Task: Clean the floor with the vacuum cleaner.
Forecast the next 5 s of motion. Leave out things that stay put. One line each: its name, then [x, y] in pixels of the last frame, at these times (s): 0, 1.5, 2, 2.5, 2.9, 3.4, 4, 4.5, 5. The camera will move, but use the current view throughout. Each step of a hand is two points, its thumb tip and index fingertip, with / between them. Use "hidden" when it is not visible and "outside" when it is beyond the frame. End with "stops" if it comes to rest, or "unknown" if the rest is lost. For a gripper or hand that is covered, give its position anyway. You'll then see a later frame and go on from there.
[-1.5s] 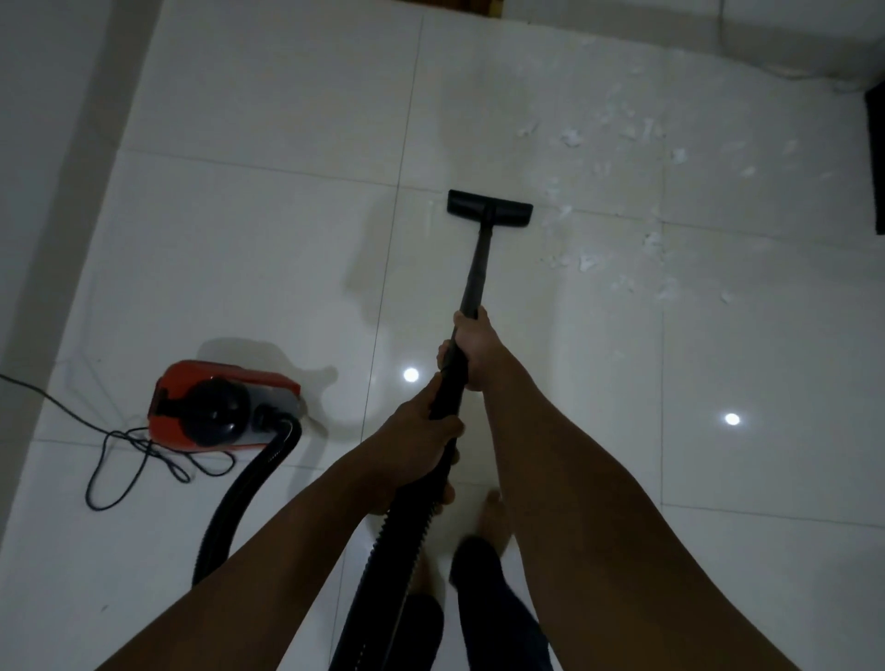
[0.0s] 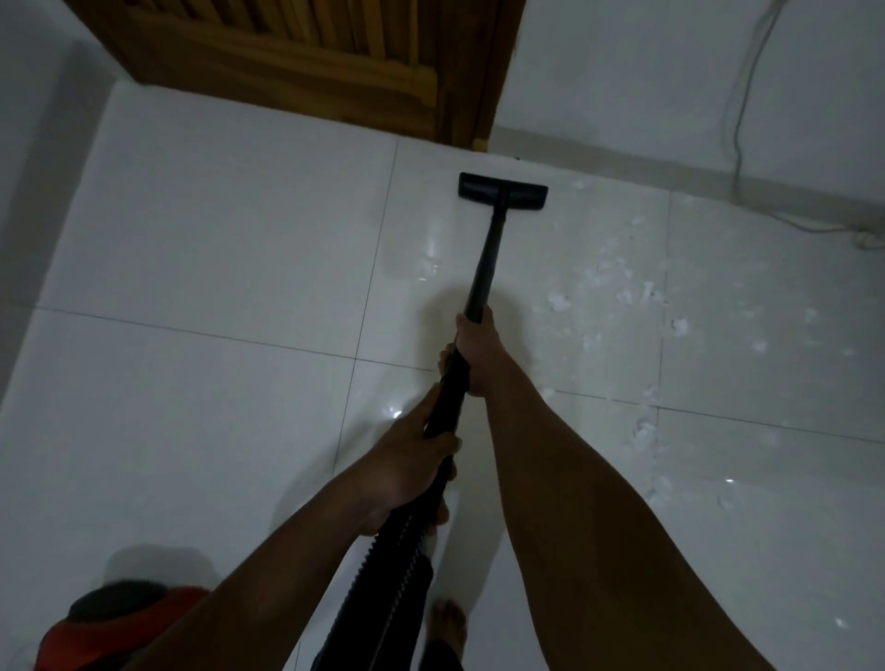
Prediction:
vacuum cleaner with black wand and hose: [477, 302] [466, 394] outside outside outside outside outside [545, 639] [559, 498]
left hand: [462, 435]/[453, 372] [437, 578]/[430, 491] outside outside outside outside outside outside outside/[550, 613]
right hand: [458, 323]/[463, 314] [440, 402]/[455, 379] outside/[450, 630] outside outside outside outside [510, 621]/[523, 582] [523, 493]/[540, 462]

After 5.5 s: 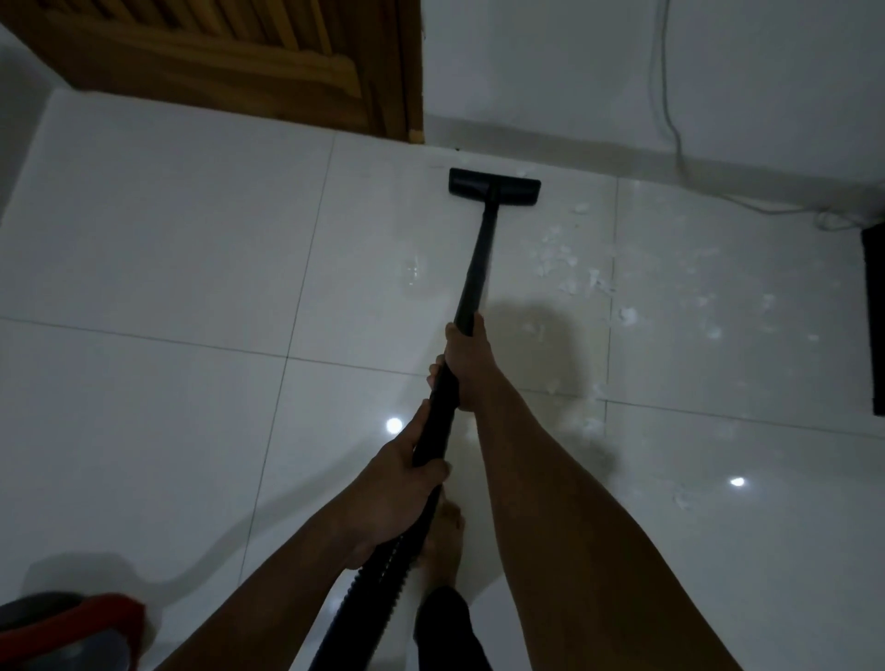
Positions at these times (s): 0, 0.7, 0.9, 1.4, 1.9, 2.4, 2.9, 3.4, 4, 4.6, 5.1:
vacuum cleaner with black wand and hose: [467, 307] [467, 253] [468, 267] [409, 488] outside outside outside outside outside outside [474, 618]
left hand: [450, 458]/[444, 381] [447, 383]/[443, 315] [442, 414]/[442, 336] outside/[345, 653] outside outside outside outside outside outside outside
right hand: [448, 333]/[455, 318] [446, 279]/[465, 267] [446, 286]/[464, 271] [390, 479]/[426, 443] outside outside outside outside outside outside [447, 597]/[468, 555]

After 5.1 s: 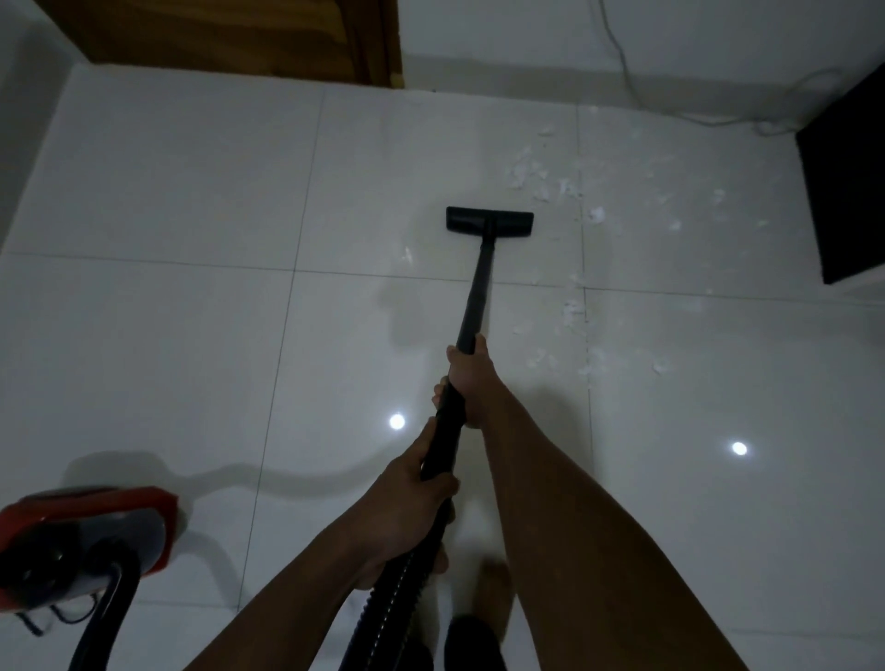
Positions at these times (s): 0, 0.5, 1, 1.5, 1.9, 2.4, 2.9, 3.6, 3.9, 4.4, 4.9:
vacuum cleaner with black wand and hose: [469, 329] [506, 208] [511, 132] [495, 79] [485, 87] [489, 95] [539, 235] outside outside outside [521, 645]
left hand: [456, 473]/[455, 401] [515, 305]/[509, 241] [524, 200]/[515, 151] [489, 139]/[487, 81] [474, 144]/[476, 92] [477, 167]/[473, 111] [540, 378]/[541, 291] outside outside outside outside
right hand: [449, 353]/[465, 335] [482, 243]/[500, 233] [489, 168]/[503, 163] [473, 128]/[481, 122] [465, 133]/[480, 128] [469, 130]/[492, 126] [503, 263]/[518, 249] [483, 632]/[510, 583] outside outside [485, 622]/[500, 577]

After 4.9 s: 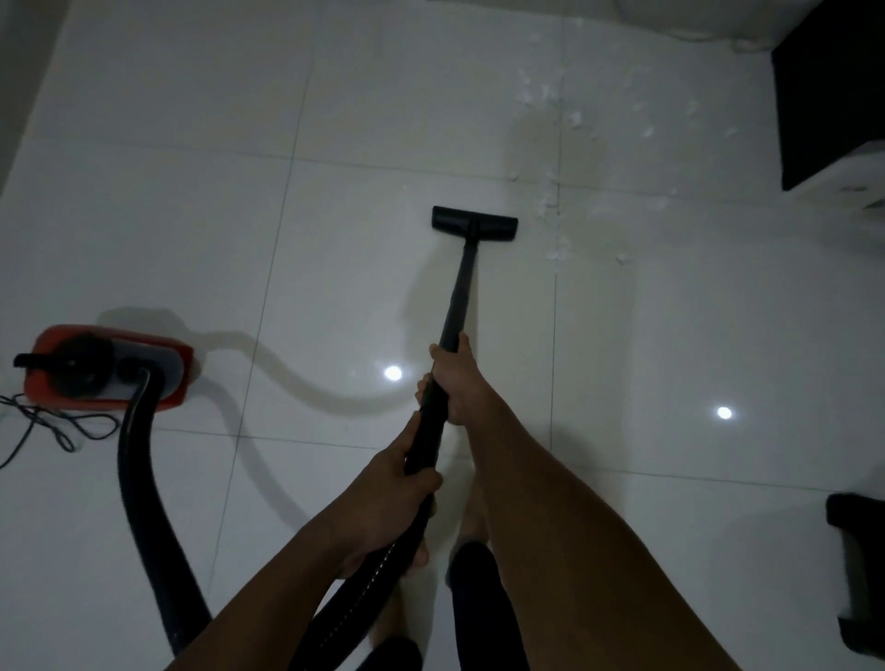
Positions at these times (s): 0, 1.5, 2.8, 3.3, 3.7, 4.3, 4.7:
vacuum cleaner with black wand and hose: [451, 332] [497, 25] outside [473, 28] [480, 194] [529, 428] [509, 500]
left hand: [439, 473]/[442, 393] [502, 60]/[491, 27] outside [450, 115]/[451, 44] [437, 320]/[448, 239] [499, 616]/[510, 517] outside/[484, 597]
right hand: [431, 351]/[448, 335] [479, 75]/[491, 75] outside/[518, 1] [458, 75]/[481, 70] [458, 228]/[483, 216] [497, 433]/[520, 413] [480, 498]/[499, 474]

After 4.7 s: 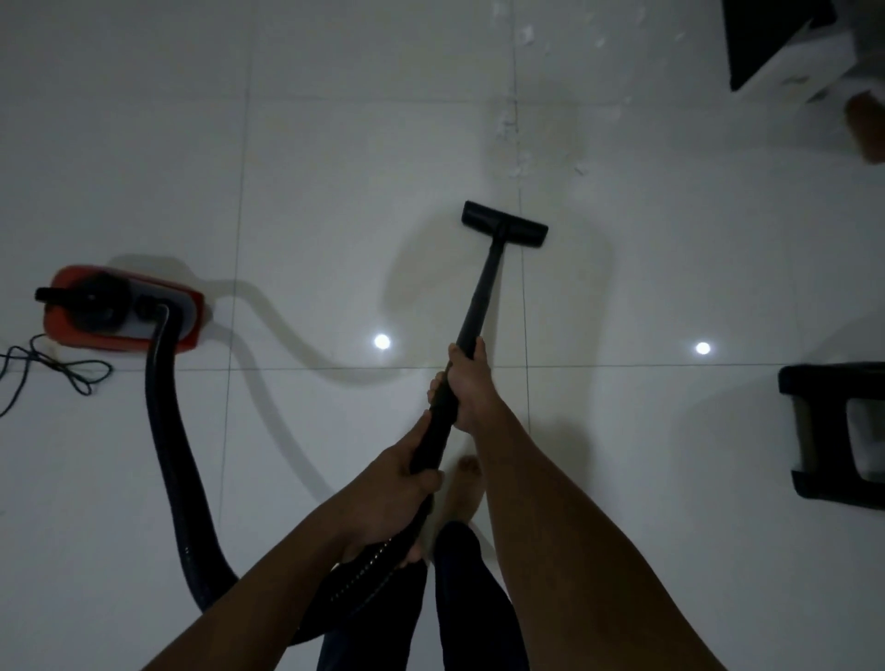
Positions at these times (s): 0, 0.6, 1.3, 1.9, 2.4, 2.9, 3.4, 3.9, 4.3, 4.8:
vacuum cleaner with black wand and hose: [469, 335] [502, 239] [528, 113] [485, 2] outside outside outside outside outside [550, 121]
left hand: [441, 469]/[445, 391] [503, 350]/[502, 281] [549, 189]/[541, 132] [495, 49]/outside outside outside outside outside [457, 22]/outside [541, 216]/[543, 150]
right hand: [447, 352]/[466, 337] [477, 269]/[492, 257] [500, 156]/[511, 151] [468, 56]/[483, 57] outside outside outside outside [455, 16]/[475, 16] [517, 161]/[537, 156]

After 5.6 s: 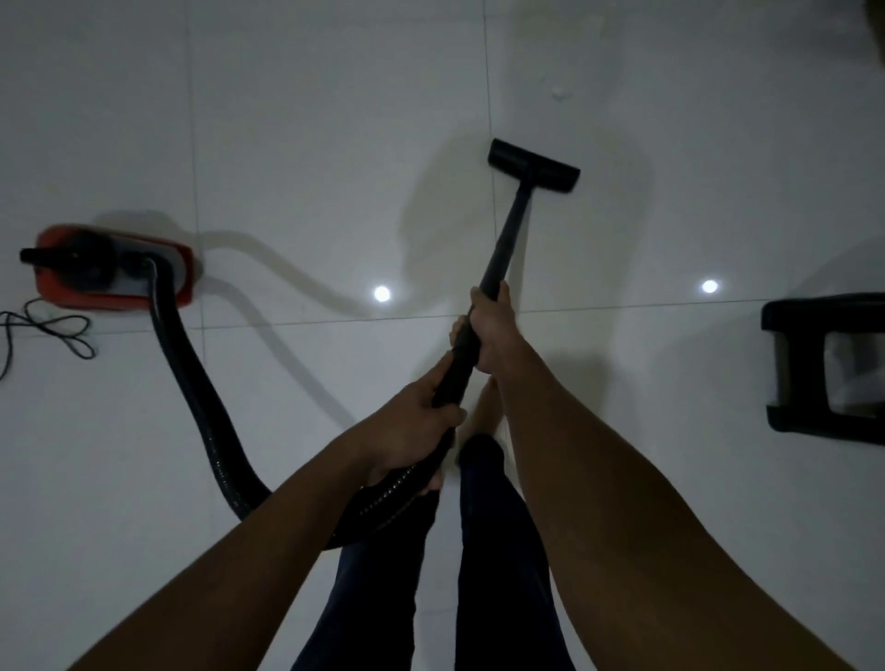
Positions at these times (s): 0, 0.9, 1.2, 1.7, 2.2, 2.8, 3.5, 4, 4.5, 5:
vacuum cleaner with black wand and hose: [491, 279] [553, 130] [538, 74] outside outside outside outside outside [592, 86] [595, 232]
left hand: [461, 409]/[466, 340] [564, 233]/[551, 171] [555, 170]/[540, 116] [498, 18]/outside outside outside outside outside [587, 204]/[592, 123] [599, 370]/[593, 298]
right hand: [471, 298]/[491, 284] [523, 167]/[539, 158] [511, 119]/[526, 110] [472, 10]/[492, 5] outside outside outside outside [555, 131]/[577, 121] [557, 259]/[578, 243]

